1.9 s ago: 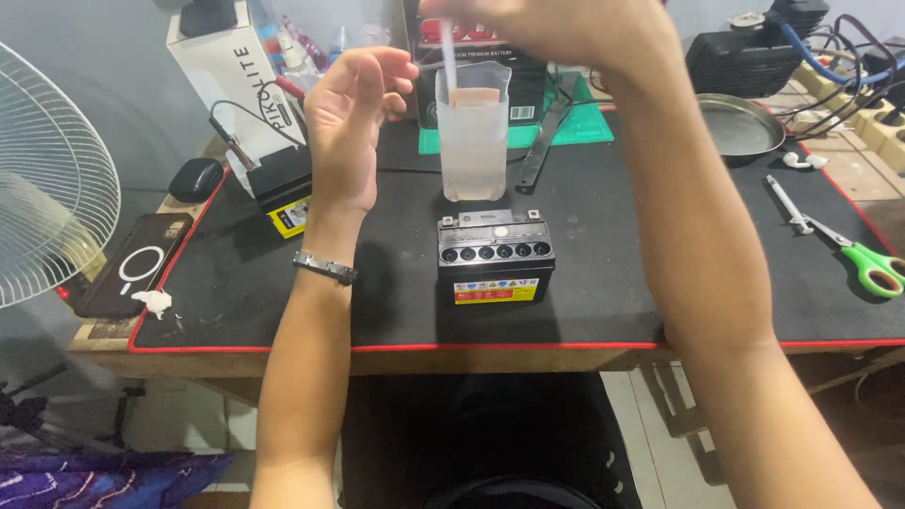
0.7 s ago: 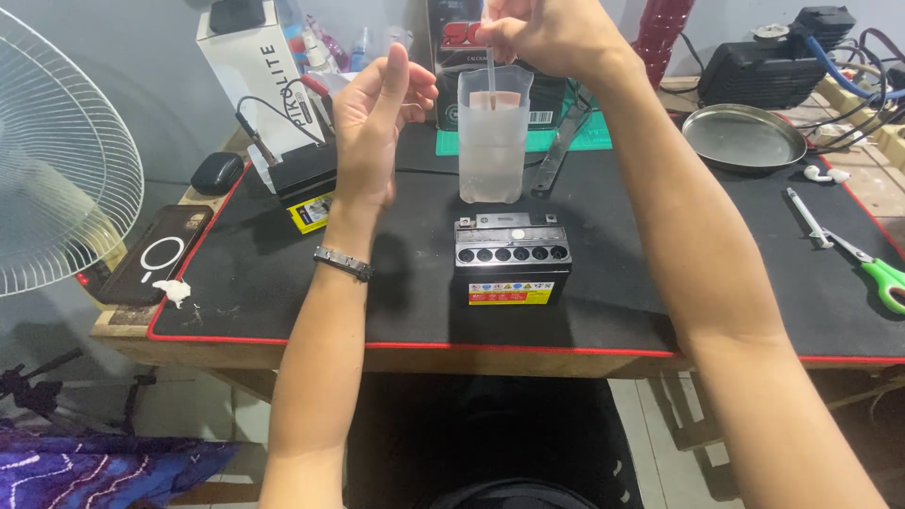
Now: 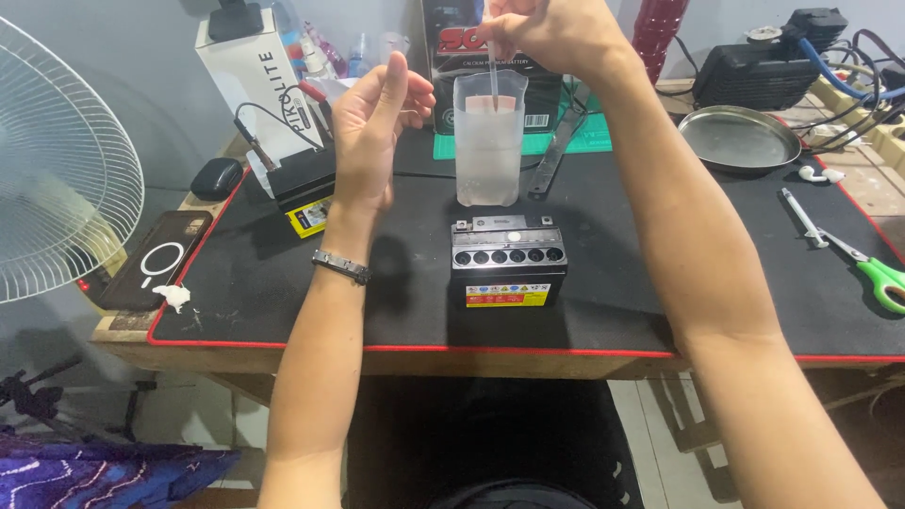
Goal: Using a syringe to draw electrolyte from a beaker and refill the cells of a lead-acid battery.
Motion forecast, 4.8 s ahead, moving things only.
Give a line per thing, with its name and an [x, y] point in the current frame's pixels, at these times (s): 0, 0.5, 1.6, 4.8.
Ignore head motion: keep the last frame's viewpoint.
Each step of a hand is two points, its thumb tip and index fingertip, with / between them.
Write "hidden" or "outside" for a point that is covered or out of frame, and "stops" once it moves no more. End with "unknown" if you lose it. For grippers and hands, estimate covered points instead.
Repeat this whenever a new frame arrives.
thin clear plastic syringe: [492, 59] [485, 62] [510, 55] [467, 176]
left hand: [398, 64]/[430, 97] [396, 63]/[428, 96] [384, 57]/[417, 91] [476, 195]/[473, 188]
right hand: [480, 27]/[495, 47] [465, 32]/[487, 43] [495, 6]/[528, 27] [551, 205]/[515, 130]

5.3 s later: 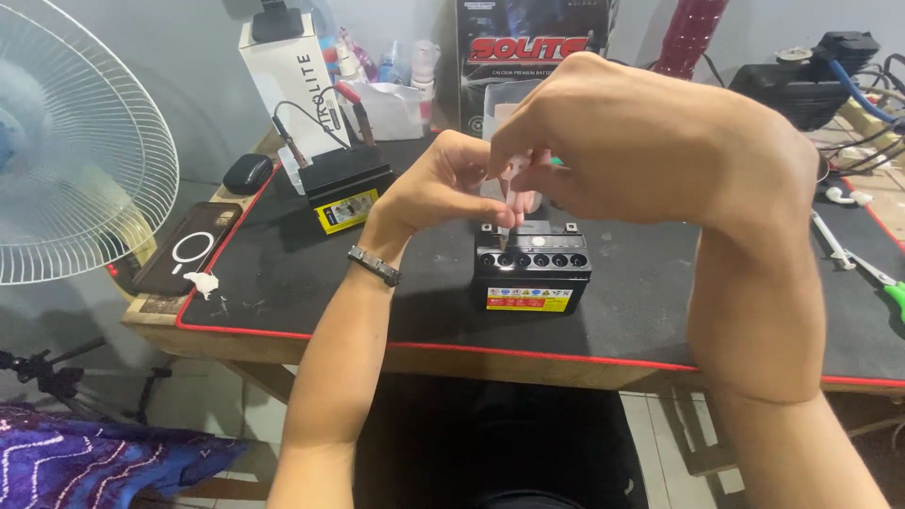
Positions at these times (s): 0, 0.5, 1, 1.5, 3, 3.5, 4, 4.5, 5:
right hand: [532, 165]/[523, 211] [536, 168]/[508, 220] [533, 169]/[518, 197] [534, 180]/[534, 217] [530, 186]/[508, 203] [533, 176]/[515, 195] [522, 180]/[507, 200] [545, 170]/[506, 191] [539, 173]/[507, 192]

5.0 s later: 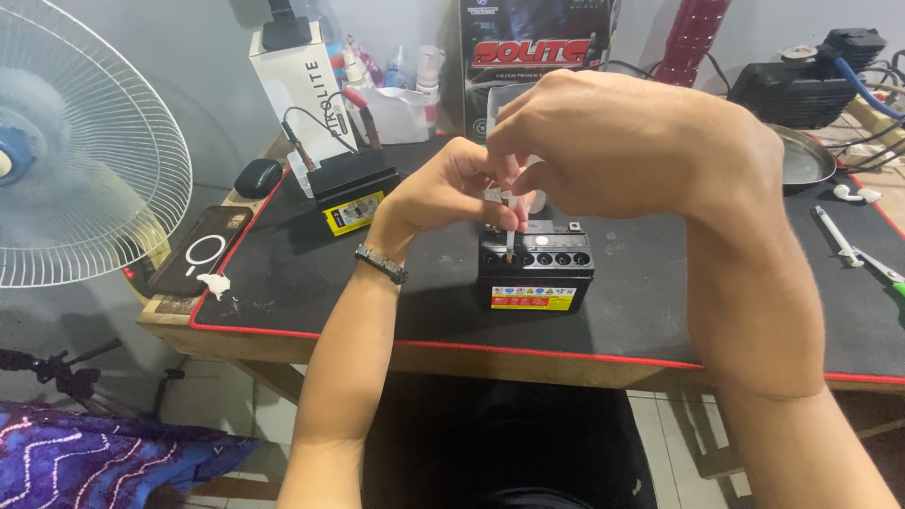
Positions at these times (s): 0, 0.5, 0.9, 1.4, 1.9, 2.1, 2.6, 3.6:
right hand: [539, 175]/[508, 194] [537, 169]/[511, 188] [536, 165]/[510, 187] [522, 159]/[523, 182] [535, 159]/[517, 180] [531, 155]/[521, 177] [533, 152]/[523, 172] [544, 144]/[524, 155]

